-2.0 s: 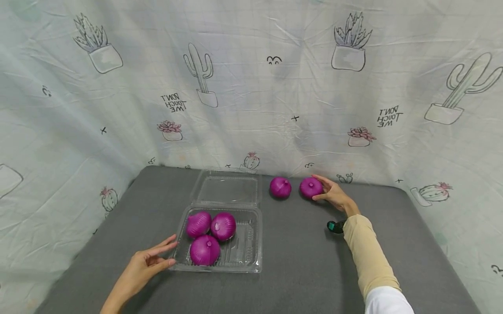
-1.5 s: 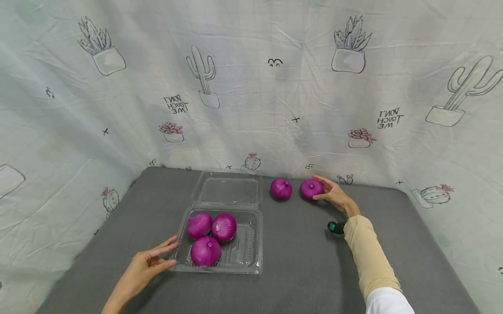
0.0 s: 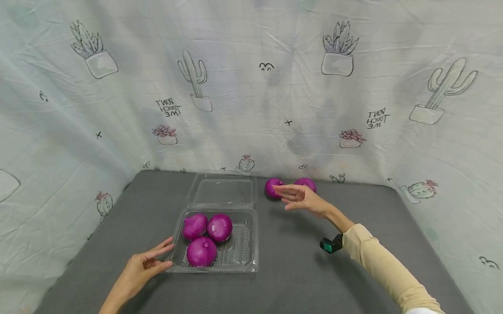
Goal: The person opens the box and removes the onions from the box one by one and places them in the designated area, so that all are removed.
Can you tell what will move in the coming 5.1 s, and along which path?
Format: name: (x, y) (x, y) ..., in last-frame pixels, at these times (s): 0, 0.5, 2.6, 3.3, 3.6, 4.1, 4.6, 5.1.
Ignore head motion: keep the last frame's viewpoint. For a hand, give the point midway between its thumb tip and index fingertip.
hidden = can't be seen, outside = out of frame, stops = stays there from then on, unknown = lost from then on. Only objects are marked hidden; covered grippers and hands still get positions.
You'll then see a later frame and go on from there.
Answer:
purple onion: (219, 228) (219, 228) hidden (235, 237) (240, 236) (241, 230) (239, 234) (251, 231)
right hand: (278, 199) (251, 225) unknown

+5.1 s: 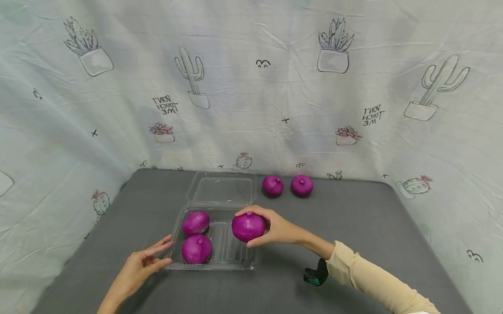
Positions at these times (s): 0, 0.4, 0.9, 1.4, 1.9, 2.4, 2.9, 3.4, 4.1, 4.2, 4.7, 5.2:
purple onion: (248, 227) (275, 234) (281, 248) (280, 232) (278, 220) (279, 217) stops
right hand: (239, 233) (265, 238) (274, 257) (272, 239) (269, 227) (272, 221) (274, 218) (274, 217) (277, 214) (278, 214) (289, 203) (264, 217)

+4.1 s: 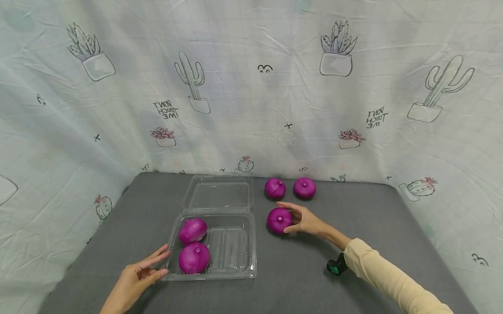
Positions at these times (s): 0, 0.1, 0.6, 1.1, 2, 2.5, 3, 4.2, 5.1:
purple onion: (193, 231) (193, 231) (193, 231) (193, 231) (193, 231) (193, 231) (234, 238) (242, 236) (267, 238)
right hand: (279, 219) (280, 218) (291, 208) (265, 223) (183, 243) (173, 234) (206, 237) (227, 240) (257, 233)

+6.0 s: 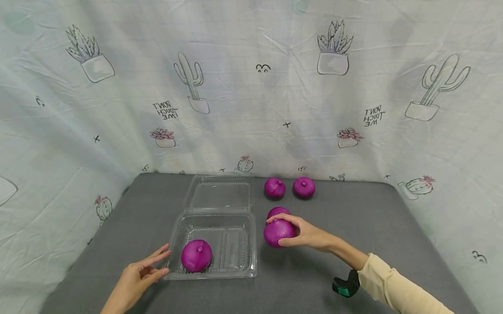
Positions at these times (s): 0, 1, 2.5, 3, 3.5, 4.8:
purple onion: (280, 233) (310, 255) (317, 218) (317, 222) (317, 222) (313, 223)
right hand: (270, 233) (304, 261) (311, 220) (310, 223) (314, 224) (318, 220)

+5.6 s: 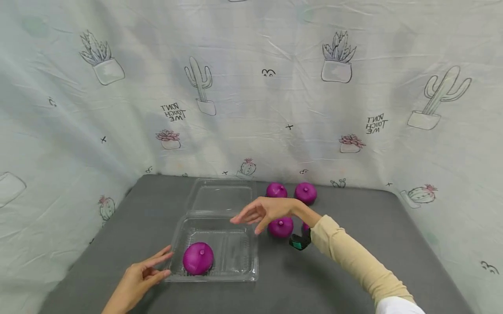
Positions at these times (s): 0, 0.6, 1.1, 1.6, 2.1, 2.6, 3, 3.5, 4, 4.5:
purple onion: (198, 258) (198, 259) (231, 253) (231, 256) (233, 245) (235, 235) (250, 228) (290, 222) (319, 231) (338, 266)
right hand: (241, 230) (181, 257) (215, 237) (219, 257) (220, 250) (222, 231) (236, 232) (278, 224) (308, 234) (331, 273)

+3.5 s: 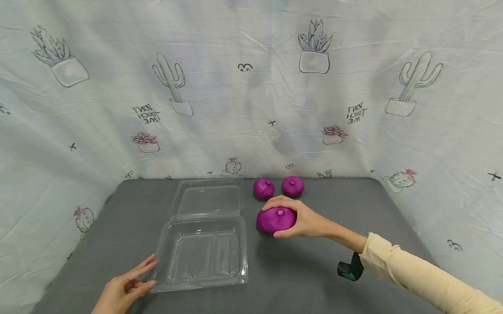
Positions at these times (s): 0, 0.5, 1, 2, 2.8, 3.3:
purple onion: (279, 221) (308, 228) (330, 261) (347, 237) (340, 221) hidden
right hand: (267, 225) (297, 232) (324, 270) (343, 242) (332, 222) unknown

